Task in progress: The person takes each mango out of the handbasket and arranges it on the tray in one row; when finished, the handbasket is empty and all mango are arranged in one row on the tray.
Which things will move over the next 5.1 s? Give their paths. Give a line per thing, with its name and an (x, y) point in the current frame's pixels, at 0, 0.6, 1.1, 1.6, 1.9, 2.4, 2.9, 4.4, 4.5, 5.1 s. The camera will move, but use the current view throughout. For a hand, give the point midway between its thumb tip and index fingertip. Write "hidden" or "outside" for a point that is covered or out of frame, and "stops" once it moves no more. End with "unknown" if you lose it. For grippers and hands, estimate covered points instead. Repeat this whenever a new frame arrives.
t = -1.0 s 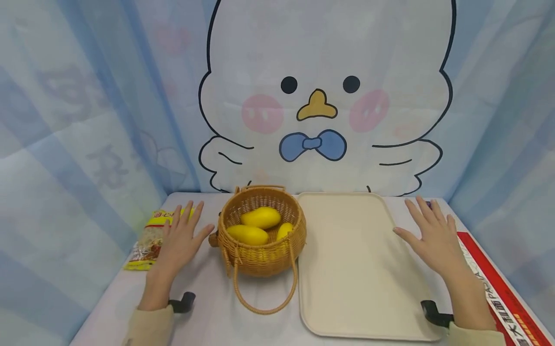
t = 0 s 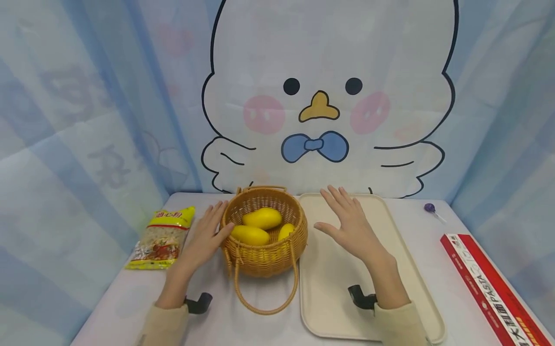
yellow mango: (250, 235) (250, 235) (250, 235) (250, 235) (245, 235) (246, 236) (245, 231) (300, 182) (303, 187) (313, 204)
right hand: (320, 207) (275, 215) (257, 219) (249, 224) (248, 228) (251, 233) (247, 229) (302, 183) (307, 186) (314, 201)

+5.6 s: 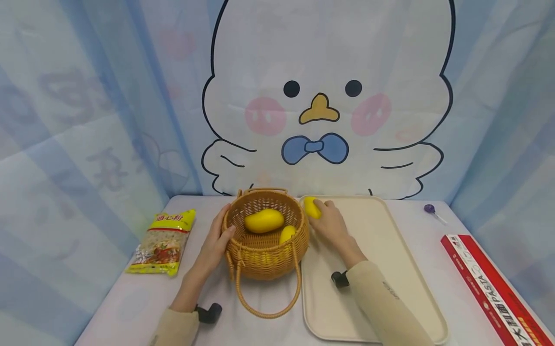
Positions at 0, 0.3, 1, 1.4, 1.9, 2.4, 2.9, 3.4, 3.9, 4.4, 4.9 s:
yellow mango: hidden hidden hidden hidden hidden hidden hidden hidden hidden (249, 237) (251, 216)
right hand: (313, 208) (313, 209) (311, 202) (302, 191) (272, 207) (253, 229) (253, 241) (249, 250) (249, 250) (250, 235) (254, 213)

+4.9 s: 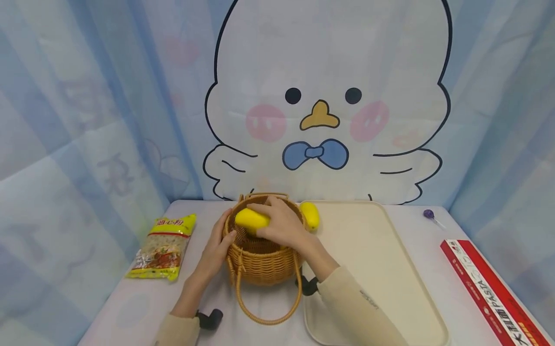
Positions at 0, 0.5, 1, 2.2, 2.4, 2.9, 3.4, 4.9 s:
yellow mango: (252, 220) (268, 201) (292, 192) (331, 213) stops
right hand: (255, 217) (269, 202) (293, 192) (333, 212) (335, 213) (336, 215) (338, 208) (271, 215)

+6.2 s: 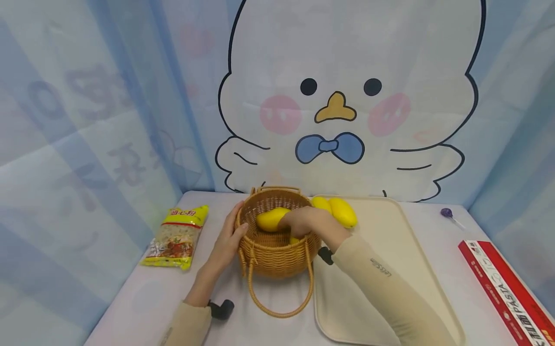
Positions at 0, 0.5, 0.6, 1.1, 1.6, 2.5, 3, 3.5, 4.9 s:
yellow mango: (297, 238) (293, 239) (290, 240) (278, 237) (278, 219) (333, 190) (365, 196) (360, 205) (364, 213)
right hand: (287, 232) (288, 232) (289, 235) (279, 234) (281, 218) (330, 190) (365, 191) (365, 203) (370, 205)

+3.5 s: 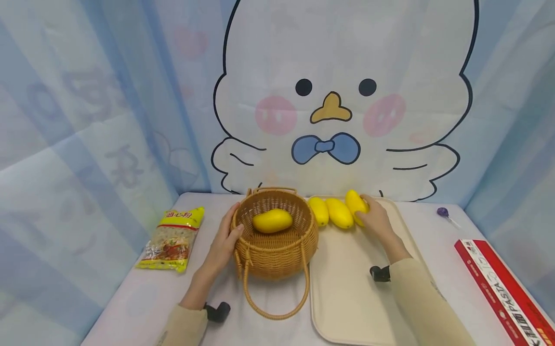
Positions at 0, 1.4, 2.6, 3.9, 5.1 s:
yellow mango: (272, 221) (272, 221) (272, 221) (267, 223) (262, 234)
right hand: (361, 203) (366, 206) (308, 185) (273, 220) (271, 229)

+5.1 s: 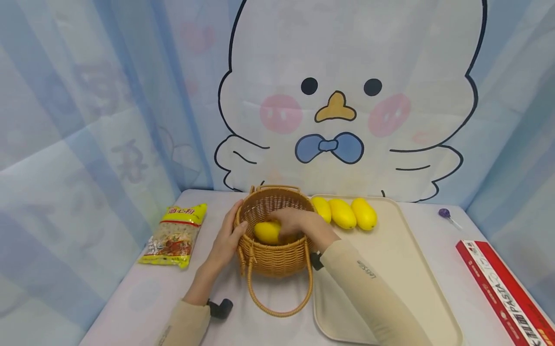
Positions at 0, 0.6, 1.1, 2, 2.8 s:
yellow mango: (268, 232) (268, 215) (293, 200) (365, 189) (385, 208)
right hand: (274, 227) (274, 214) (300, 200) (369, 191) (391, 209)

